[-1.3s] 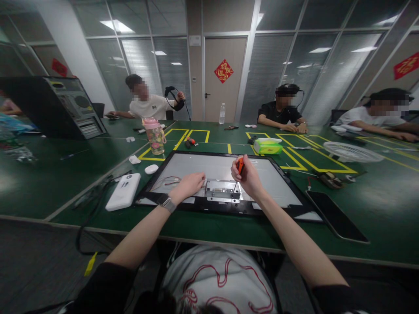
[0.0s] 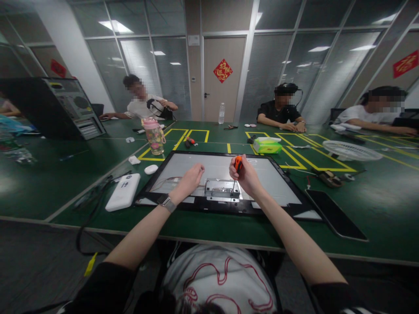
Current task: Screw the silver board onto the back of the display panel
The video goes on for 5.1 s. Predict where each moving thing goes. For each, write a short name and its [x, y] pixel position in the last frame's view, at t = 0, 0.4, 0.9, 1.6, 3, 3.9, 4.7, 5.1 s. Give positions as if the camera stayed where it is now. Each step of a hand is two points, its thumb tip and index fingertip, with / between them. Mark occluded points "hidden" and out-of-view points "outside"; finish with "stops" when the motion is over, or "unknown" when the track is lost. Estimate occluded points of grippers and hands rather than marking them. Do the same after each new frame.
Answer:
left hand: [203, 171]/[204, 172] [204, 175]/[206, 174] [198, 178]/[206, 176] [204, 180]/[203, 182] stops
right hand: [243, 152]/[233, 164] [244, 152]/[234, 166] [243, 153]/[236, 163] [242, 154]/[236, 164] [241, 156]/[242, 169] [241, 155]/[240, 168] stops

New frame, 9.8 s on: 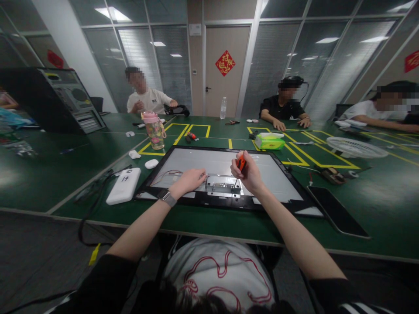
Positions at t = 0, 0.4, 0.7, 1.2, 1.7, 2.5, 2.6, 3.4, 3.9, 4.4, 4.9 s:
right hand: [244, 151]/[240, 161] [243, 151]/[238, 164] [242, 151]/[238, 166] [241, 151]/[237, 167] [241, 151]/[237, 168] [240, 151]/[236, 168] stops

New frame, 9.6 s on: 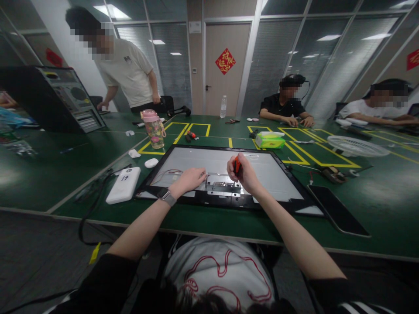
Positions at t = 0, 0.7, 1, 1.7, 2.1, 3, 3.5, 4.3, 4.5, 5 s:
right hand: [238, 153]/[233, 170] [237, 153]/[232, 171] [236, 154]/[232, 171] [245, 147]/[238, 159] [245, 149]/[241, 159] [250, 146]/[241, 159] [247, 147]/[238, 156] [238, 154]/[236, 153] [239, 154]/[234, 152] [241, 152]/[239, 152]

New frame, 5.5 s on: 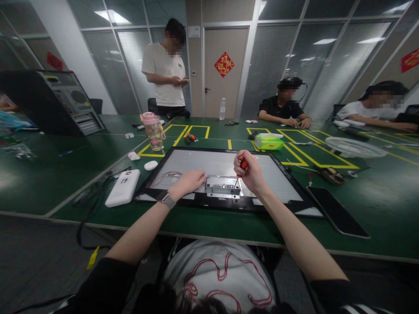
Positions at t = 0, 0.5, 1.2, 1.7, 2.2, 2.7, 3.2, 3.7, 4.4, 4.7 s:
orange and black screwdriver: [242, 167] [242, 165] [242, 165] [240, 166] [241, 167] [236, 167] [227, 172] [241, 167] stops
right hand: [244, 151]/[242, 159] [248, 148]/[241, 159] [250, 147]/[240, 160] [245, 150]/[238, 162] [248, 149]/[239, 159] [242, 153]/[233, 168] [228, 163]/[222, 175] [245, 153]/[233, 162] [247, 150]/[242, 163] [249, 148]/[242, 164]

